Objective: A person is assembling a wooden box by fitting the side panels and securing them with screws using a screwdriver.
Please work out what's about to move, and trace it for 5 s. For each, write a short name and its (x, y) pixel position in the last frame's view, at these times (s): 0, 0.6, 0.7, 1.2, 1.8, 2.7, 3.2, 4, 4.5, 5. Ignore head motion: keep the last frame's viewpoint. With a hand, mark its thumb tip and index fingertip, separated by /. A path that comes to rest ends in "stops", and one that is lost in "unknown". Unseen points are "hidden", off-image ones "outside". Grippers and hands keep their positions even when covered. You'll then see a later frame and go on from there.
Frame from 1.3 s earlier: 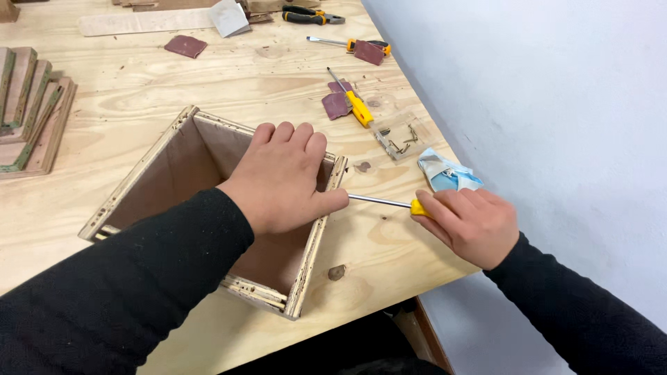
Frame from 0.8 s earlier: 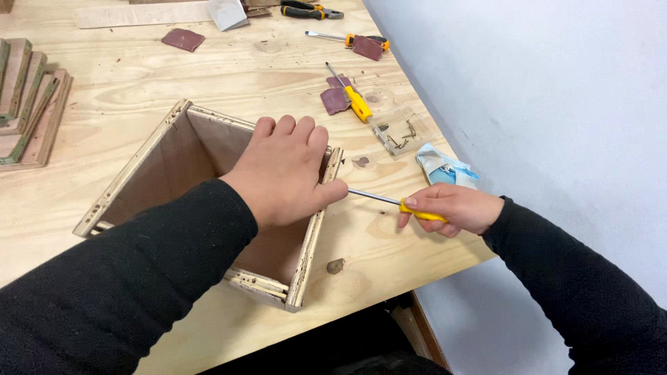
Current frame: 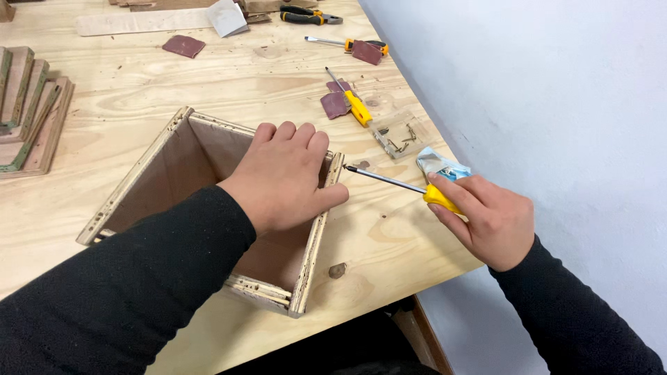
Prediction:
long yellow-handled screwdriver: (427, 193) (432, 184) (432, 184) (430, 184) (423, 188) (416, 193) (420, 181) (421, 180) (425, 183) (409, 190)
left hand: (352, 185)/(312, 163) (345, 187)/(316, 158) (346, 187)/(316, 158) (347, 188)/(317, 157) (346, 187)/(317, 159) (347, 187)/(316, 162) (346, 187)/(316, 155) (351, 183)/(310, 154) (349, 185)/(313, 159) (350, 186)/(326, 164)
right hand: (435, 209)/(434, 180) (441, 182)/(441, 171) (441, 181)/(442, 170) (441, 184)/(441, 171) (431, 197)/(435, 177) (426, 209)/(430, 202) (429, 187)/(426, 175) (422, 165)/(426, 199) (427, 191)/(429, 169) (410, 198)/(411, 191)

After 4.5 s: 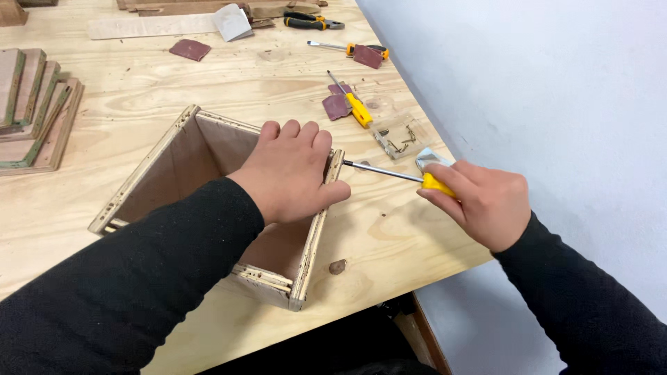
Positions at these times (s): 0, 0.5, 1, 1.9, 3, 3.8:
open plywood box: (224, 204) (224, 205) (234, 207) (250, 192) (249, 87) (251, 99)
long yellow-handled screwdriver: (423, 180) (409, 190) (396, 193) (412, 204) stops
left hand: (351, 182)/(316, 158) (351, 183)/(328, 163) (344, 207)/(352, 170) (275, 287)/(194, 229) (242, 144)/(212, 128) (231, 188)/(191, 150)
right hand: (426, 190)/(428, 169) (410, 199)/(411, 192) (400, 205)/(404, 186) (318, 231)/(313, 207) (293, 147)/(308, 140) (310, 155)/(319, 126)

